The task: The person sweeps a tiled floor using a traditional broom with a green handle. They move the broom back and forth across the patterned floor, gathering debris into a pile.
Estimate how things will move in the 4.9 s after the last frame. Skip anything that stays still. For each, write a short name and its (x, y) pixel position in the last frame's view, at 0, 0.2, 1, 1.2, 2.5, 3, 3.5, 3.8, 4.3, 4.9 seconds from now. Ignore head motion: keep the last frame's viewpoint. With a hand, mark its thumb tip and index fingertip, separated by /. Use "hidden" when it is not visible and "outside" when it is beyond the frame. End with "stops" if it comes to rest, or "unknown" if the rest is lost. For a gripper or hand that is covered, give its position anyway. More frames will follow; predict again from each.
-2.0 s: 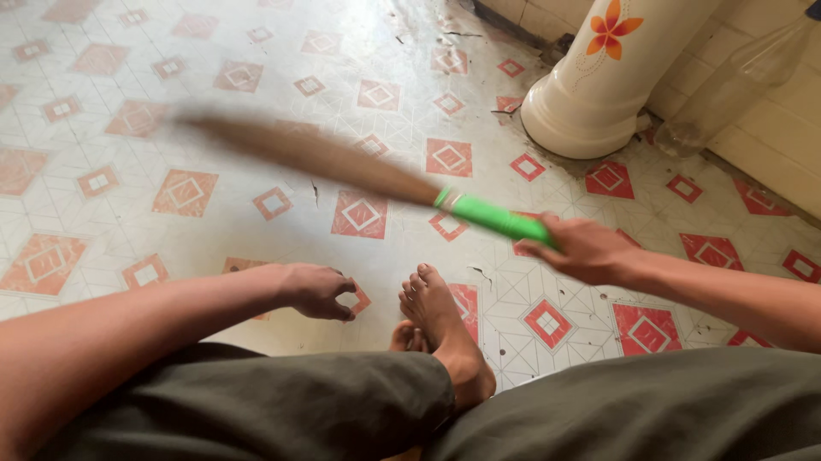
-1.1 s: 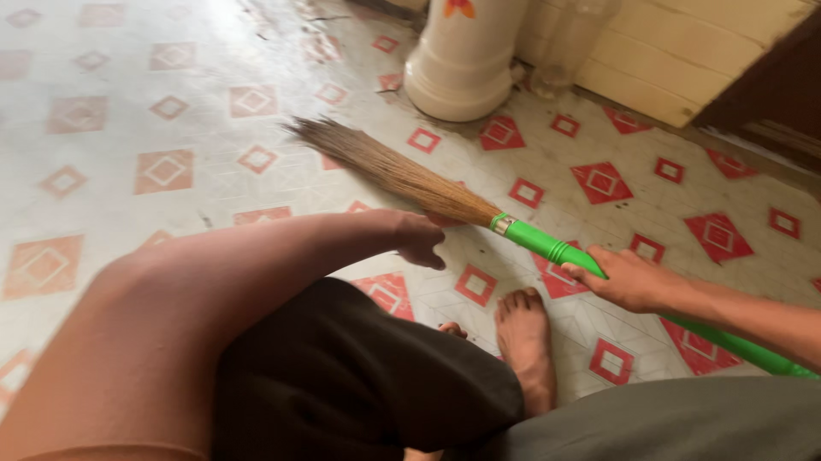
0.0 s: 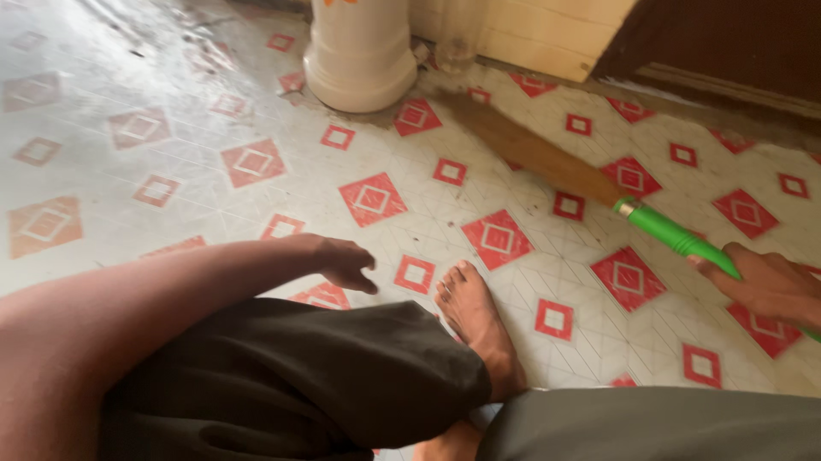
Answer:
grass broom with green handle: (627, 207) (656, 204) (646, 282) (656, 227) (783, 363) outside outside outside outside outside
left hand: (375, 293)/(369, 267) (382, 310)/(376, 284) (573, 294)/(535, 294) (539, 276)/(510, 275) (735, 396)/(700, 375) (688, 373)/(652, 358) (779, 416)/(723, 396) outside outside outside
right hand: (693, 265)/(729, 278) (723, 273)/(747, 275) (739, 311)/(747, 303) (740, 272)/(758, 275) outside outside outside outside outside outside

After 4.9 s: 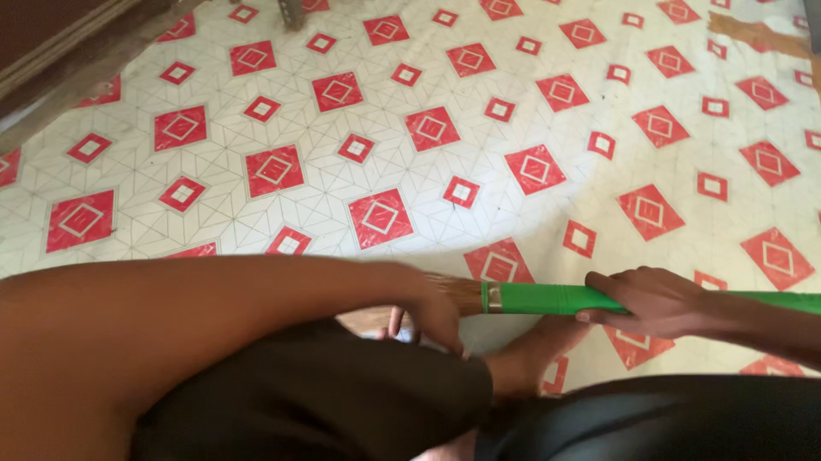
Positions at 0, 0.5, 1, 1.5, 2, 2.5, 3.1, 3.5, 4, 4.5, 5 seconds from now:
grass broom with green handle: (494, 298) (544, 292) (806, 194) (685, 269) (758, 371) outside (695, 326) outside (723, 295) (563, 238) (817, 163)
left hand: (461, 358)/(447, 352) (502, 348)/(489, 317) (506, 350)/(497, 312) (597, 379)/(588, 338) (562, 385)/(586, 349) (529, 369)/(548, 336) (536, 363)/(560, 342) (547, 341)/(565, 332) (534, 339)/(543, 330) (518, 357)/(537, 347) (515, 358)/(552, 339)
right hand: (582, 319)/(603, 302) (632, 332)/(636, 314) outside (795, 353)/(809, 336) outside outside (793, 404)/(809, 393) outside (820, 388)/outside (630, 282)/(645, 263) (813, 218)/(814, 269)

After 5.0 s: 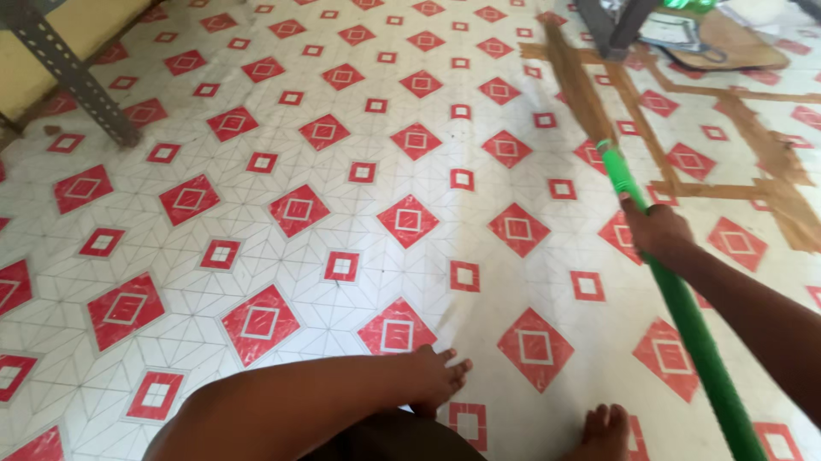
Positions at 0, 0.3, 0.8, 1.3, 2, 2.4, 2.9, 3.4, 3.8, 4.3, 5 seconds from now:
grass broom with green handle: (607, 149) (620, 180) (596, 379) (738, 458) outside outside (820, 460) outside outside (787, 425) (701, 358)
left hand: (430, 417)/(462, 378) (429, 382)/(453, 370) outside outside outside outside outside outside outside outside outside
right hand: (621, 197)/(640, 237) (700, 258)/(729, 252) outside/(732, 423) outside outside outside outside outside outside outside outside/(820, 453)

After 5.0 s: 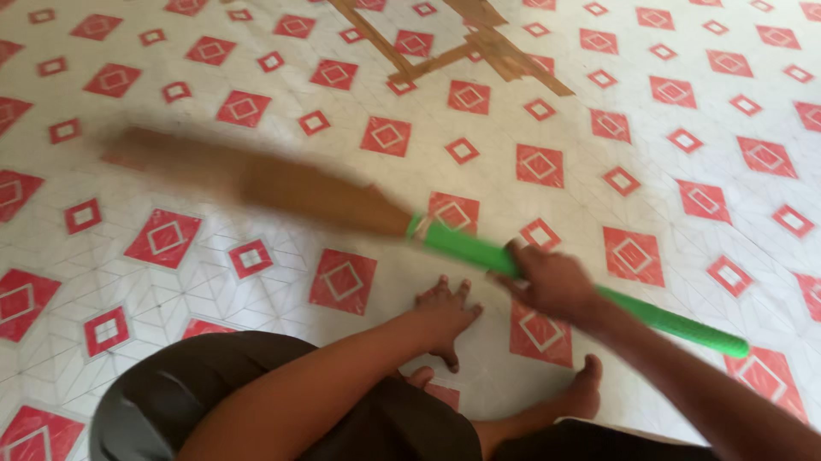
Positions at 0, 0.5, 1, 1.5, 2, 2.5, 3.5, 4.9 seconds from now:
grass broom with green handle: (421, 229) (545, 178) (589, 169) (379, 221) (469, 161) (200, 206) (533, 171) (701, 200)
left hand: (448, 375)/(480, 307) (449, 382)/(485, 309) (450, 384)/(485, 311) (449, 388)/(483, 315) (449, 386)/(482, 315) (449, 382)/(481, 314) (435, 378)/(471, 308) (630, 342)/(648, 334)
right hand: (496, 280)/(512, 253) (577, 236)/(607, 229) (593, 238)/(601, 252) (476, 303)/(470, 250) (488, 225)/(499, 205) (281, 258)/(261, 216) (595, 240)/(597, 207) (761, 299)/(772, 257)

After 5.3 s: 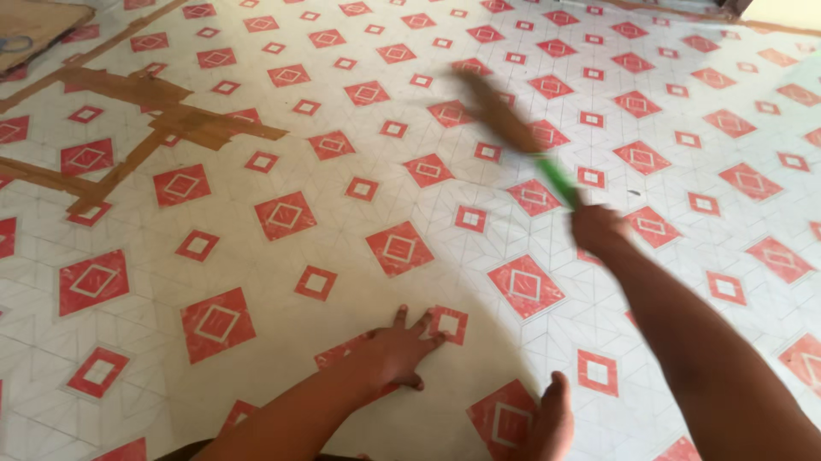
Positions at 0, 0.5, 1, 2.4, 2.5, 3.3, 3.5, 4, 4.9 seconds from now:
grass broom with green handle: (541, 158) (706, 121) (517, 308) (547, 314) (583, 301) (639, 244) (514, 334) (684, 284) (538, 303)
left hand: (417, 389)/(448, 331) (405, 376)/(432, 330) (460, 431)/(491, 345) (459, 424)/(484, 340) (458, 425)/(483, 340) (458, 427)/(482, 340) (458, 425)/(481, 340) (454, 424)/(480, 339) (448, 431)/(475, 343)
right hand: (562, 214)/(569, 186) (743, 251)/(767, 205) (649, 395)/(639, 339) (676, 407)/(668, 364) (700, 405)/(697, 367) (748, 382)/(760, 361) (653, 413)/(652, 378) (742, 390)/(765, 418) (666, 395)/(682, 383)

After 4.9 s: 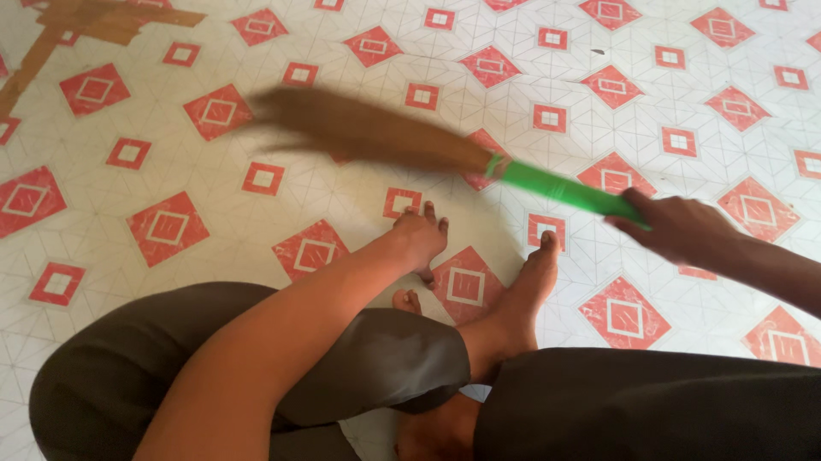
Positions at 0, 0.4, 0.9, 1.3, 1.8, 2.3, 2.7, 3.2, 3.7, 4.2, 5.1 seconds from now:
grass broom with green handle: (498, 166) (640, 109) (468, 194) (584, 136) (606, 89) (522, 150) (647, 97) (452, 196) (659, 92) outside (491, 132)
right hand: (611, 226)/(625, 217) (685, 208)/(697, 246) (591, 241)/(609, 229) (671, 218)/(699, 226) (685, 204)/(706, 215) (629, 222)/(644, 214) (686, 192)/(697, 224) (572, 239)/(586, 223) (703, 176)/(716, 215) (671, 79)/(691, 72) (560, 181)/(570, 171)

